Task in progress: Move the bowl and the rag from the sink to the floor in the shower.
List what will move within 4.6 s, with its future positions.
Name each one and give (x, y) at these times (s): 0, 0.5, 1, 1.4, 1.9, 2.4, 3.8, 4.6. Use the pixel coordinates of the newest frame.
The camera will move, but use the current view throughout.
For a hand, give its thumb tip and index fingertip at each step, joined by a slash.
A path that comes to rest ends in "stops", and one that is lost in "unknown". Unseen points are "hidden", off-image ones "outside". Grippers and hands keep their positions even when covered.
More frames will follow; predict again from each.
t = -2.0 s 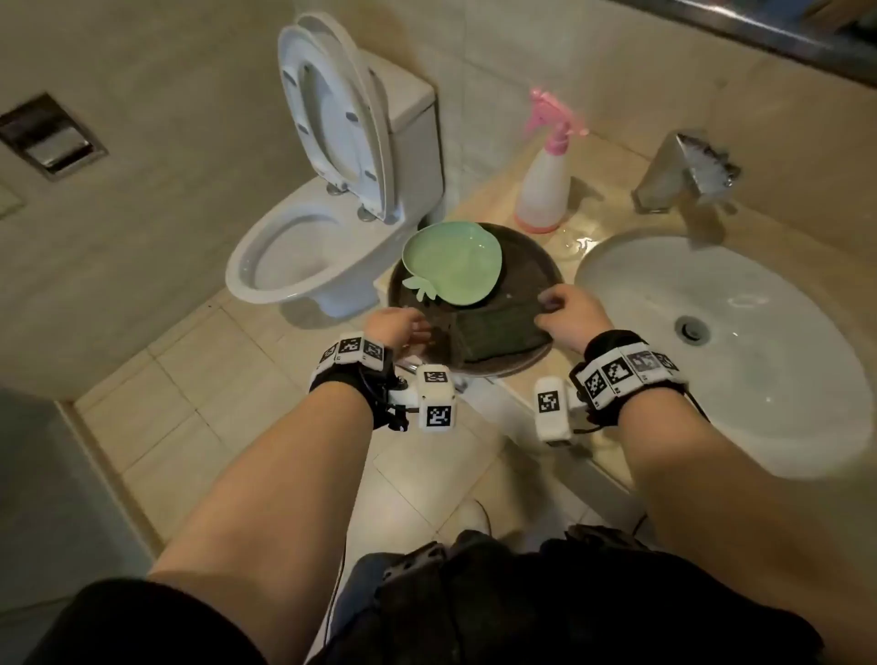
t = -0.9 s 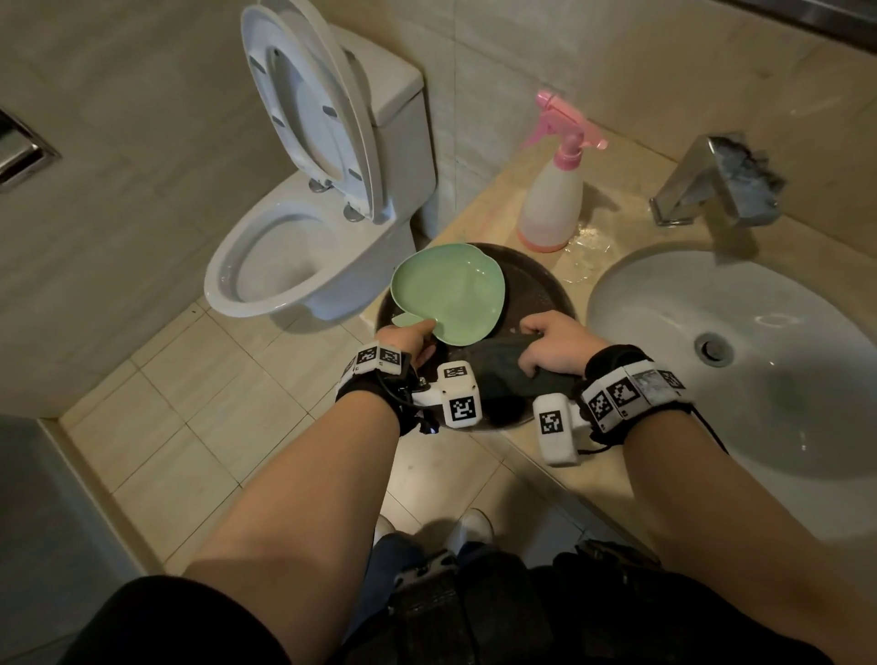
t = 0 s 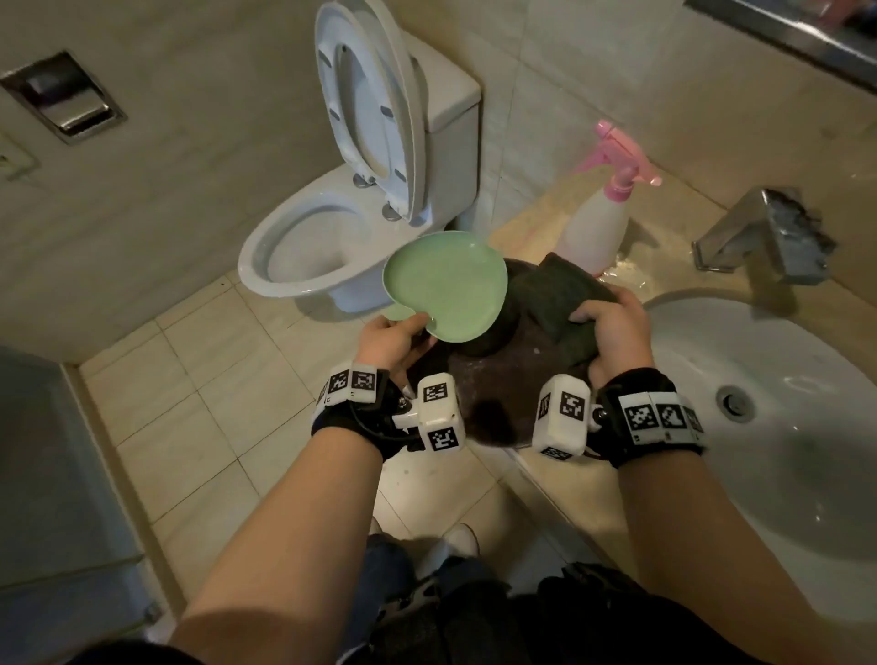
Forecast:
green apple-shaped bowl: (445, 284) (253, 326) outside outside outside outside hidden hidden
dark green rag: (562, 302) (390, 300) (81, 409) outside outside outside hidden hidden
left hand: (425, 316)/(415, 312) (260, 368)/(252, 376) outside outside outside outside unknown
right hand: (569, 324)/(578, 289) (410, 312)/(413, 276) (121, 406)/(123, 362) outside outside outside unknown

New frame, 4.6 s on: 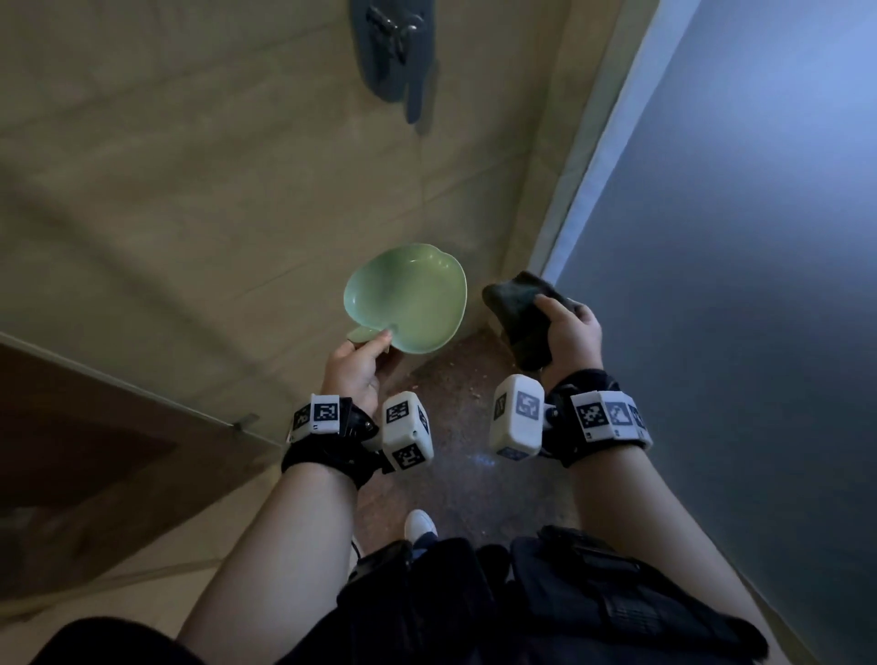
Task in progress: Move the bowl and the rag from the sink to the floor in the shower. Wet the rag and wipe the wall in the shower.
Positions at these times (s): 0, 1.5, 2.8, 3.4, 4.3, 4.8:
green apple-shaped bowl: (406, 296) (380, 390) (375, 425) stops
dark green rag: (522, 315) (442, 372) (410, 407) (412, 403) (391, 377) (372, 396)
left hand: (394, 333)/(391, 334) (383, 412)/(380, 407) (375, 440)/(373, 440) (376, 441)/(380, 445) (380, 379)/(376, 378) (360, 397)/(360, 398)
right hand: (534, 300)/(542, 300) (440, 362)/(443, 360) (413, 403)/(409, 409) (413, 400)/(409, 402) (394, 373)/(397, 368) (366, 389)/(361, 391)

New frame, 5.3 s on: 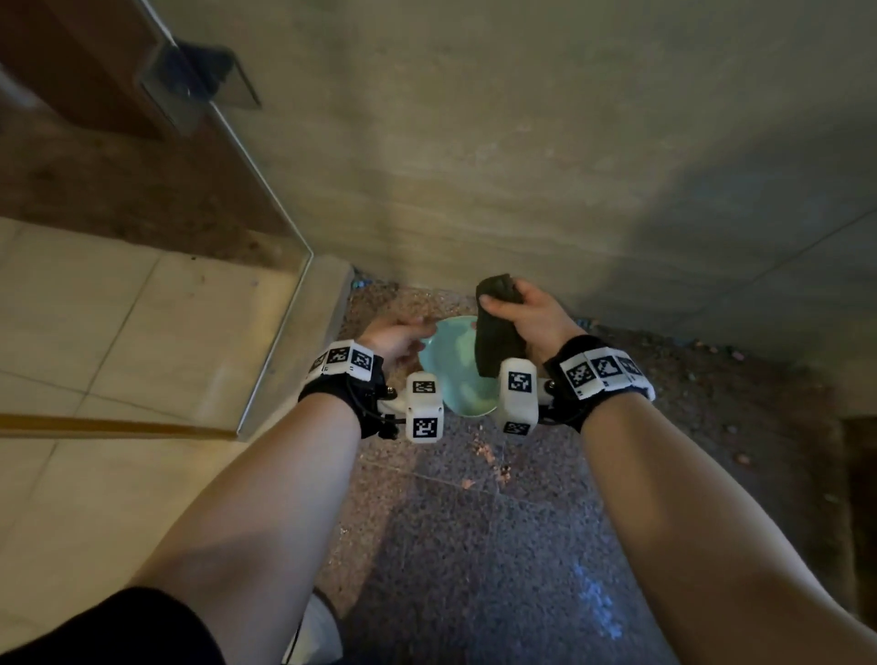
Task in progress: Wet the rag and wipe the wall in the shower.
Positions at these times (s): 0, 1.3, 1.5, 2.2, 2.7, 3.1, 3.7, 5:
dark green rag: (497, 326) (441, 379) (439, 375) (546, 307) (639, 292) (871, 275) hidden hidden
left hand: (437, 331)/(433, 334) (406, 364)/(405, 375) (405, 362)/(404, 373) (497, 279)/(512, 296) (638, 280)/(632, 263) outside unknown
right hand: (479, 302)/(483, 294) (447, 375)/(455, 370) (444, 372)/(452, 376) (559, 274)/(533, 271) (675, 288)/(658, 275) outside unknown

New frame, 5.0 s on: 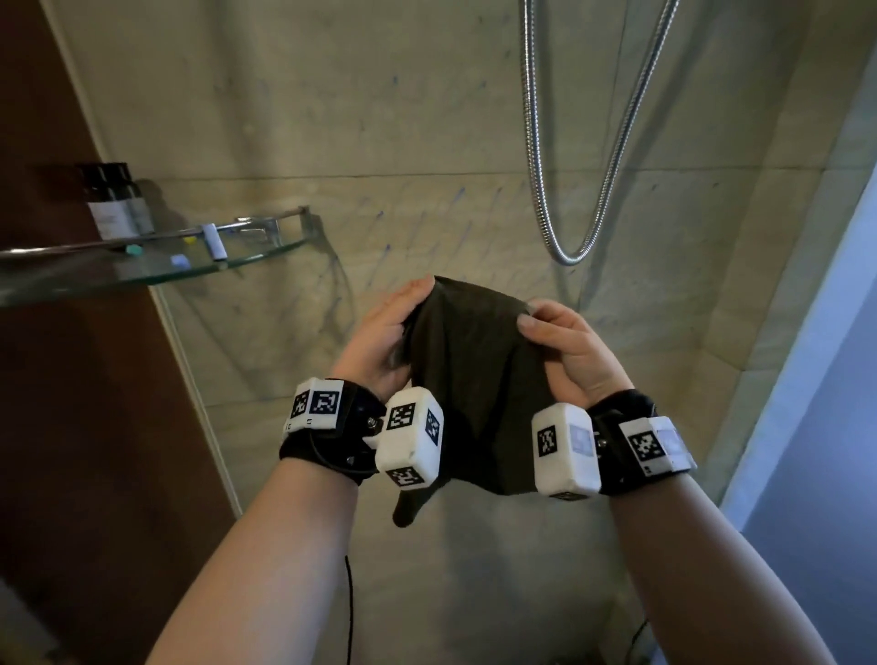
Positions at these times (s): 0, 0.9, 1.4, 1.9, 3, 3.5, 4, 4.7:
dark green rag: (476, 384) (443, 326) (449, 280) (434, 355) (303, 469) (314, 474) (330, 483) (319, 466)
left hand: (434, 281)/(446, 287) (374, 308)/(372, 309) (368, 212)/(355, 183) (362, 318)/(352, 302) (278, 437)/(212, 395) stops
right hand: (525, 329)/(522, 314) (439, 270)/(435, 244) (431, 210)/(421, 164) (417, 295)/(406, 256) (292, 415)/(267, 378) (311, 414)/(269, 382) (322, 437)/(278, 406) (299, 410)/(250, 382)

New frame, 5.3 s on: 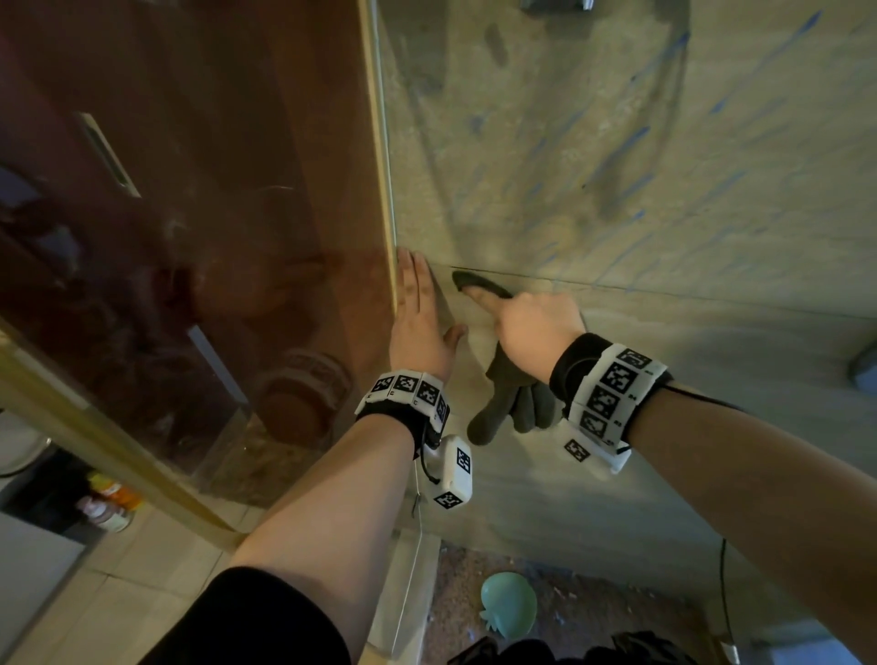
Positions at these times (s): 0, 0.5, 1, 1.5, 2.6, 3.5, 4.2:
dark green rag: (513, 387) (522, 406) (517, 383) (530, 384) (585, 401) (602, 410) (600, 402)
left hand: (465, 323)/(409, 253) (466, 322)/(413, 255) (481, 274)/(415, 251) (492, 274)/(417, 255) (492, 260)/(416, 254) stops
right hand: (505, 310)/(461, 266) (526, 340)/(493, 285) (531, 328)/(516, 274) (549, 333)/(529, 285) (605, 340)/(612, 285) (608, 345)/(604, 292) (615, 333)/(618, 278)

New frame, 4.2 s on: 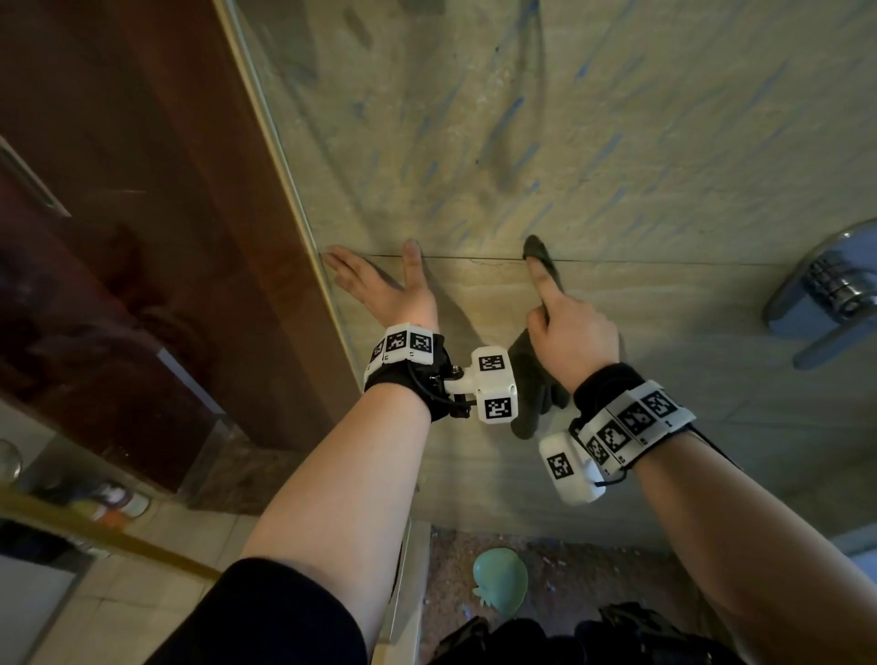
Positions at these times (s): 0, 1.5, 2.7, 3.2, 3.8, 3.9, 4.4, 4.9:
dark green rag: (529, 373) (524, 362) (543, 358) (530, 371) (534, 370) (530, 374) (556, 354) (526, 374)
right hand: (536, 305)/(534, 250) (527, 301)/(510, 248) (555, 287)/(569, 223) (534, 288)/(524, 228) (543, 288)/(543, 226) (535, 299)/(531, 238) (578, 272)/(589, 201) (531, 296)/(530, 235)

